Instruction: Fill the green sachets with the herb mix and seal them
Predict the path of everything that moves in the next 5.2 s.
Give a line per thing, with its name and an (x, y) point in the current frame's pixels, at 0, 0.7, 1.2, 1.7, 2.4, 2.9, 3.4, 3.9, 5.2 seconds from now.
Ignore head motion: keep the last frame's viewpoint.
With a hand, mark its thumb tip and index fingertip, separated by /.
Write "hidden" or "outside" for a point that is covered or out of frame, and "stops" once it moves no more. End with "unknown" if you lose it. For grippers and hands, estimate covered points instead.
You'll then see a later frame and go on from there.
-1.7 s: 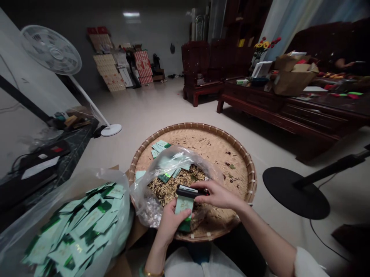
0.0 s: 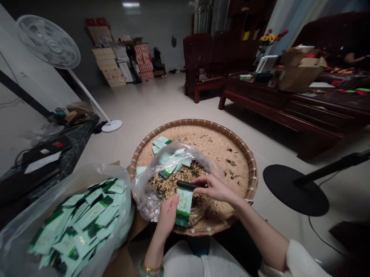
black handheld heat sealer: (193, 186) (208, 178) stops
green sachet: (168, 169) (168, 169) (168, 169) (177, 173) (188, 197) (186, 199) (185, 200) (184, 200) (186, 193)
left hand: (180, 194)/(183, 207) (185, 198)/(183, 213) (142, 194)/(147, 181) (170, 176)/(172, 176) (185, 196)/(185, 195) (184, 196)/(183, 195) (183, 198)/(182, 197) (181, 198)/(181, 197) (182, 202)/(184, 185)
right hand: (194, 192)/(190, 186) (183, 187)/(187, 192) (187, 187)/(186, 192) (195, 191)/(193, 193) (193, 188)/(187, 176) (193, 189)/(186, 181) (193, 188)/(187, 183) (194, 187)/(188, 183) (190, 190)/(189, 198)

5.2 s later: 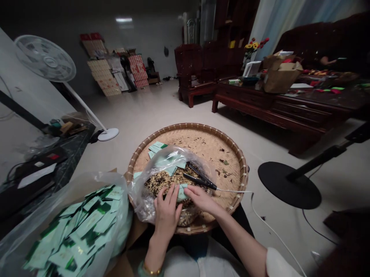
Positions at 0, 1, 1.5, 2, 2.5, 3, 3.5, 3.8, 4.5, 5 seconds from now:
green sachet: (180, 193) (166, 194) (163, 195) (164, 194) (166, 193) (172, 194) (171, 193) (160, 193) (162, 193) (168, 192)
left hand: (177, 202)/(177, 185) (168, 198)/(163, 187) (166, 198)/(160, 188) (166, 198)/(161, 187) (168, 198)/(164, 187) (174, 198)/(173, 186) (174, 197)/(170, 185) (164, 194)/(159, 185) (165, 195)/(160, 186) (171, 195)/(167, 184)
right hand: (183, 190)/(183, 197) (191, 201)/(182, 190) (185, 206)/(176, 187) (184, 203)/(177, 195) (188, 193)/(182, 188) (186, 187)/(179, 188) (181, 182)/(170, 179) (192, 201)/(184, 189) (176, 195)/(172, 194) (170, 183)/(167, 183)

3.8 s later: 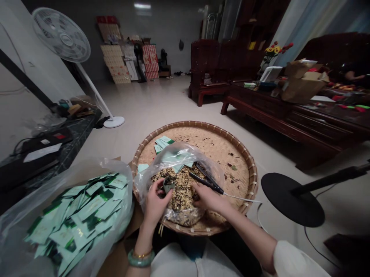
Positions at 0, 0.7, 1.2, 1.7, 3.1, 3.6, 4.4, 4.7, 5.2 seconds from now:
green sachet: (166, 189) (169, 188) (175, 189) (175, 190) (183, 188) (180, 198) (183, 201) (182, 197) (176, 195)
left hand: (171, 189)/(165, 179) (171, 190)/(167, 181) (178, 192)/(174, 180) (178, 194)/(175, 182) (176, 197)/(176, 186) (184, 204)/(187, 190) (177, 200)/(183, 186) (176, 199)/(181, 184) (174, 199)/(177, 182)
right hand: (197, 201)/(189, 187) (181, 192)/(177, 191) (180, 180)/(177, 179) (181, 193)/(177, 175) (191, 191)/(187, 182) (187, 201)/(186, 205) (190, 198)/(188, 197) (190, 195)/(187, 195) (187, 190)/(182, 188)

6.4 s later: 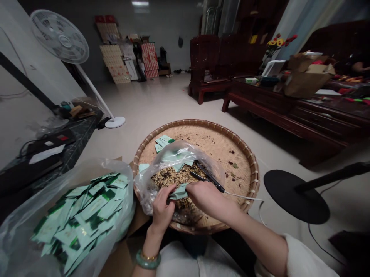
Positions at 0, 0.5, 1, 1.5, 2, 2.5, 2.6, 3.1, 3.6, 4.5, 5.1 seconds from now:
black handheld heat sealer: (209, 178) (209, 178) (209, 178) (209, 178) (209, 178) (209, 178) (209, 178) (209, 178) (209, 178) (204, 174) (200, 182)
green sachet: (179, 192) (181, 192) (173, 195) (181, 191) (181, 192) (182, 192) (182, 194) (182, 193) (183, 201) (180, 197) (180, 196)
left hand: (170, 196)/(176, 186) (171, 198)/(176, 186) (171, 195)/(170, 184) (184, 204)/(181, 189) (190, 206)/(185, 194) (189, 205)/(185, 196) (189, 205)/(186, 195) (177, 187)/(183, 187) (188, 194)/(187, 194) (186, 189)/(184, 186) (188, 191)/(185, 187)
right hand: (189, 193)/(189, 196) (191, 189)/(189, 192) (192, 185)/(188, 184) (180, 185)/(189, 191) (179, 186)/(192, 193) (182, 191)/(187, 191) (183, 193)/(189, 195) (183, 184)/(186, 177) (184, 188)/(190, 193) (204, 180)/(202, 168) (204, 190)/(200, 176)

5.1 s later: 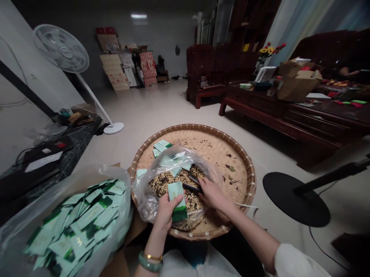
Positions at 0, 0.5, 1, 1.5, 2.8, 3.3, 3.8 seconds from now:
black handheld heat sealer: (198, 187) (196, 191) (198, 188) (197, 188) (205, 181) (205, 181) (202, 178)
green sachet: (177, 202) (185, 212) (187, 210) (185, 208) (187, 218) (181, 210) (180, 209)
left hand: (186, 195)/(183, 191) (195, 205)/(191, 200) (186, 196)/(191, 206) (185, 196)/(187, 208) (188, 201)/(184, 215) (180, 200)/(182, 212) (178, 196)/(184, 200)
right hand: (202, 194)/(198, 180) (198, 200)/(192, 189) (201, 195)/(195, 189) (199, 196)/(193, 187) (182, 194)/(185, 200) (197, 184)/(198, 189) (203, 183)/(203, 175)

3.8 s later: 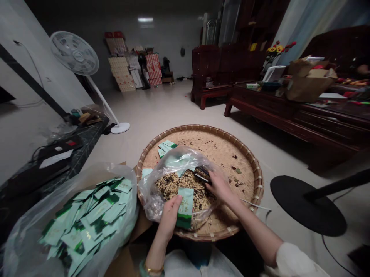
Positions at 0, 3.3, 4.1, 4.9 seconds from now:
black handheld heat sealer: (207, 178) (214, 184) stops
right hand: (208, 183)/(207, 175) (196, 189)/(193, 177) (194, 192)/(191, 196) (192, 194)/(189, 206)

